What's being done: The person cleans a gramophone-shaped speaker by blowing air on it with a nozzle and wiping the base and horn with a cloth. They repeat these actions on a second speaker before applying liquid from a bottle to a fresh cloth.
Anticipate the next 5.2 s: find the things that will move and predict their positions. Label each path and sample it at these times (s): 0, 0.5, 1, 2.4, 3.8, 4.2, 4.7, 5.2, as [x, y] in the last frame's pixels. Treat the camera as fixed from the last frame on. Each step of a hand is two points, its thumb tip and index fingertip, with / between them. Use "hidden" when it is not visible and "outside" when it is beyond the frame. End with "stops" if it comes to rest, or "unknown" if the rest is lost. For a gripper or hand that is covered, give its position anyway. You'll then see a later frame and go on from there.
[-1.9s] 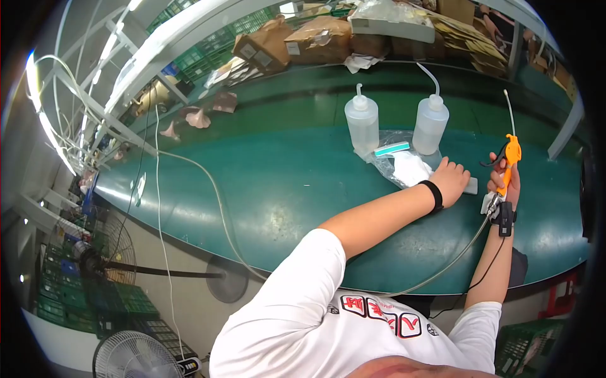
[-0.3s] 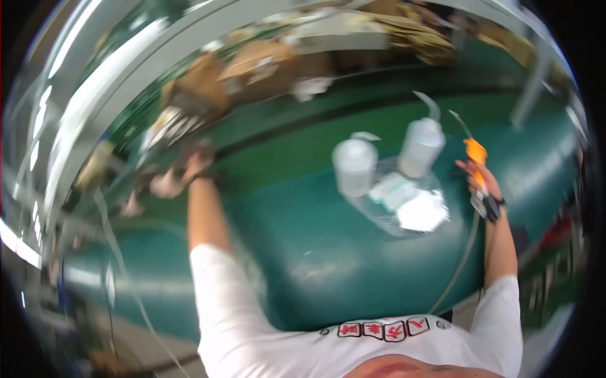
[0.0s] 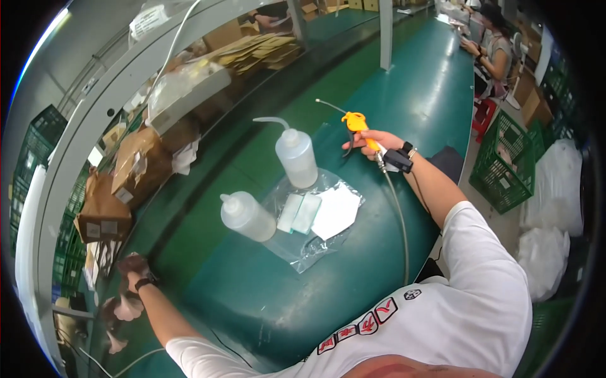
orange air blow gun: [358, 126] [389, 114] [326, 283] [331, 321] [457, 143] [483, 186] [420, 283] [417, 276]
pink gramophone-shaped speaker: [132, 279] [151, 310] [190, 354] outside outside outside outside [280, 305]
left hand: [134, 269]/[133, 265] [145, 325]/[141, 311] [189, 374]/[181, 354] outside outside outside/[212, 377] outside [284, 334]/[273, 301]
right hand: [362, 132]/[359, 139] [401, 126]/[386, 138] [366, 305]/[356, 282] [360, 343]/[334, 325] [463, 196]/[444, 173] [482, 202]/[478, 197] [425, 302]/[422, 289] [422, 289]/[418, 279]

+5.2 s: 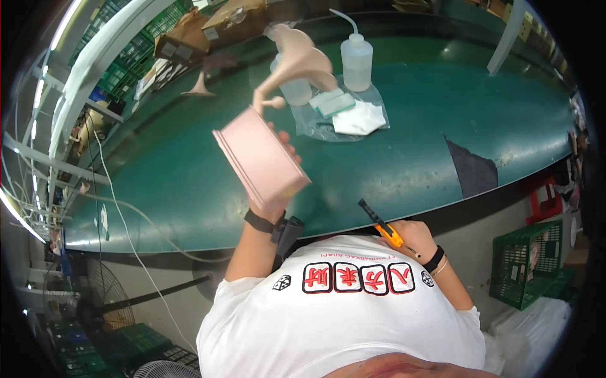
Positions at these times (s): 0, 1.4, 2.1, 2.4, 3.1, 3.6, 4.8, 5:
orange air blow gun: [388, 233] [386, 224] [386, 224] [399, 226] [420, 227] [510, 123] [293, 147] [296, 184]
pink gramophone-shaped speaker: [268, 132] [515, 94] stops
pink gramophone-shaped speaker: [212, 74] [212, 74] [261, 41] [256, 39] [222, 162] [221, 166] [140, 189] [136, 187]
left hand: [252, 149]/[266, 126] [226, 82]/[211, 76] [250, 71]/[241, 57] [239, 74]/[242, 65] [207, 210]/[208, 192] [225, 174]/[225, 164] [145, 200]/[155, 204] [142, 190]/[152, 197]
right hand: [382, 240]/[386, 231] [521, 115]/[526, 114] [454, 225]/[454, 223] [407, 239]/[404, 227] [401, 240]/[397, 233] [508, 168]/[489, 149] [318, 174]/[319, 174] [322, 205]/[322, 192]

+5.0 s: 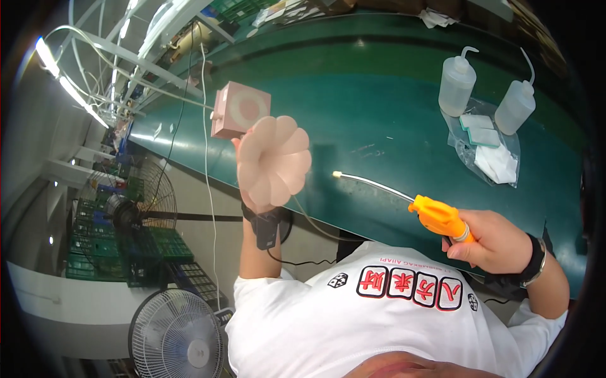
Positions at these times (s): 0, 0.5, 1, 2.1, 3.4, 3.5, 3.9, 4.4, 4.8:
orange air blow gun: [436, 215] [436, 237] [477, 210] [469, 284] [480, 286] stops
pink gramophone-shaped speaker: [256, 137] [253, 133] [299, 121] [333, 128] [430, 158] [441, 167] [444, 155] [438, 142] [442, 153]
white wiping cloth: hidden hidden hidden hidden [532, 200] [528, 188] [525, 191] [524, 197] [515, 162]
left hand: [249, 130]/[259, 143] [251, 138]/[254, 129] [298, 150]/[294, 139] [318, 152]/[344, 163] [404, 171]/[418, 185] [418, 178]/[428, 191] [426, 175]/[435, 182] [417, 165]/[431, 166] [424, 173]/[435, 178]
right hand: [448, 252]/[449, 233] [443, 273]/[447, 253] [475, 249]/[475, 243] [466, 283]/[473, 278] [512, 203]/[525, 154] [507, 190]/[521, 137] [503, 194]/[517, 138] [504, 194]/[520, 133] [515, 178]/[530, 164]

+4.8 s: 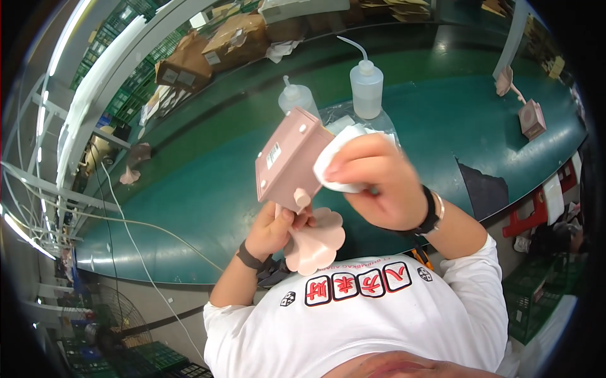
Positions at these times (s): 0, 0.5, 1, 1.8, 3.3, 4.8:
pink gramophone-shaped speaker: [298, 181] [298, 192] [249, 185] [293, 192] [417, 139] [518, 112]
pink gramophone-shaped speaker: [135, 162] [135, 162] [135, 162] [135, 162] [135, 162] [187, 125]
white wiping cloth: [339, 159] [332, 129] [353, 163] [378, 182] [466, 207] hidden
left hand: [284, 209]/[305, 204] [278, 211]/[297, 213] [229, 193]/[238, 193] [260, 192]/[286, 194] [362, 159]/[361, 148] [194, 106]/[196, 112]
right hand: [356, 167]/[348, 152] [356, 151]/[344, 144] [355, 158]/[342, 145] [339, 151]/[330, 144] [479, 172]/[479, 148] [422, 270]/[426, 258]

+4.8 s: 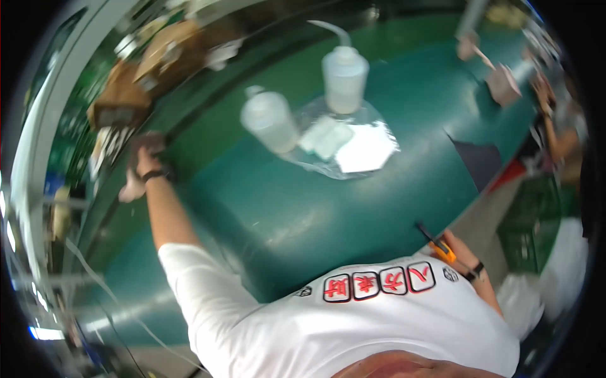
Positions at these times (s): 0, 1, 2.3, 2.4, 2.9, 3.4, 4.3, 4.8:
orange air blow gun: [442, 250] [546, 192] [386, 321] [385, 325] [390, 333] [394, 325] [458, 238] [458, 224]
pink gramophone-shaped speaker: [142, 163] [170, 194] [219, 316] [214, 315] [202, 313] [198, 303] [195, 308] [204, 291]
left hand: [144, 141]/[148, 146] [138, 227]/[147, 202] [219, 343]/[223, 332] [223, 342]/[223, 335] [212, 363]/[198, 340] [213, 341]/[209, 327] [217, 334]/[212, 332] [225, 316]/[221, 312]
right hand: [437, 254]/[437, 240] [534, 192]/[526, 175] [405, 320]/[398, 291] [403, 322]/[397, 293] [406, 330]/[400, 303] [410, 325]/[401, 301] [451, 250]/[446, 236] [444, 223]/[443, 214]

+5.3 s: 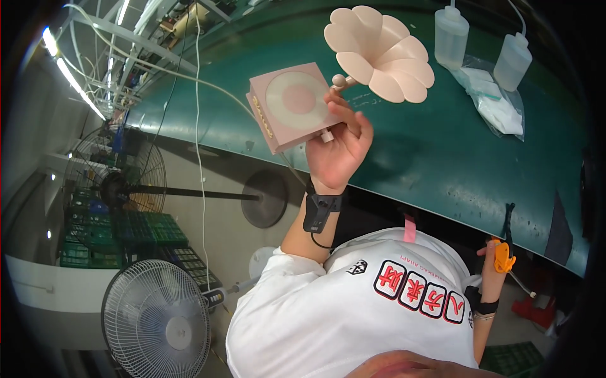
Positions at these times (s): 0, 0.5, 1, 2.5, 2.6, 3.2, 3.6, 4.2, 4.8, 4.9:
pink gramophone-shaped speaker: [322, 90] [334, 79] [407, 126] [334, 52] [333, 54] [323, 46] [336, 54] [345, 55] [354, 57] [360, 57]
white wiping cloth: hidden [474, 288] [433, 230] hidden hidden hidden hidden hidden hidden [453, 81]
white and teal sponge block: [477, 77] [477, 77] hidden hidden hidden [415, 118] [404, 81] [404, 77] [437, 87] [437, 89]
left hand: [317, 107]/[327, 89] [336, 95]/[346, 71] [364, 103]/[390, 88] [303, 64]/[346, 33] [302, 65]/[344, 34] [297, 66]/[335, 30] [306, 69]/[336, 38] unknown
right hand: [488, 246]/[488, 246] [483, 286]/[476, 273] [435, 146]/[398, 159] [499, 101]/[499, 82] [500, 100]/[501, 80] [423, 136]/[426, 116] [411, 95]/[410, 64] [404, 97]/[401, 67] [437, 84]/[444, 58] [441, 80]/[447, 53]

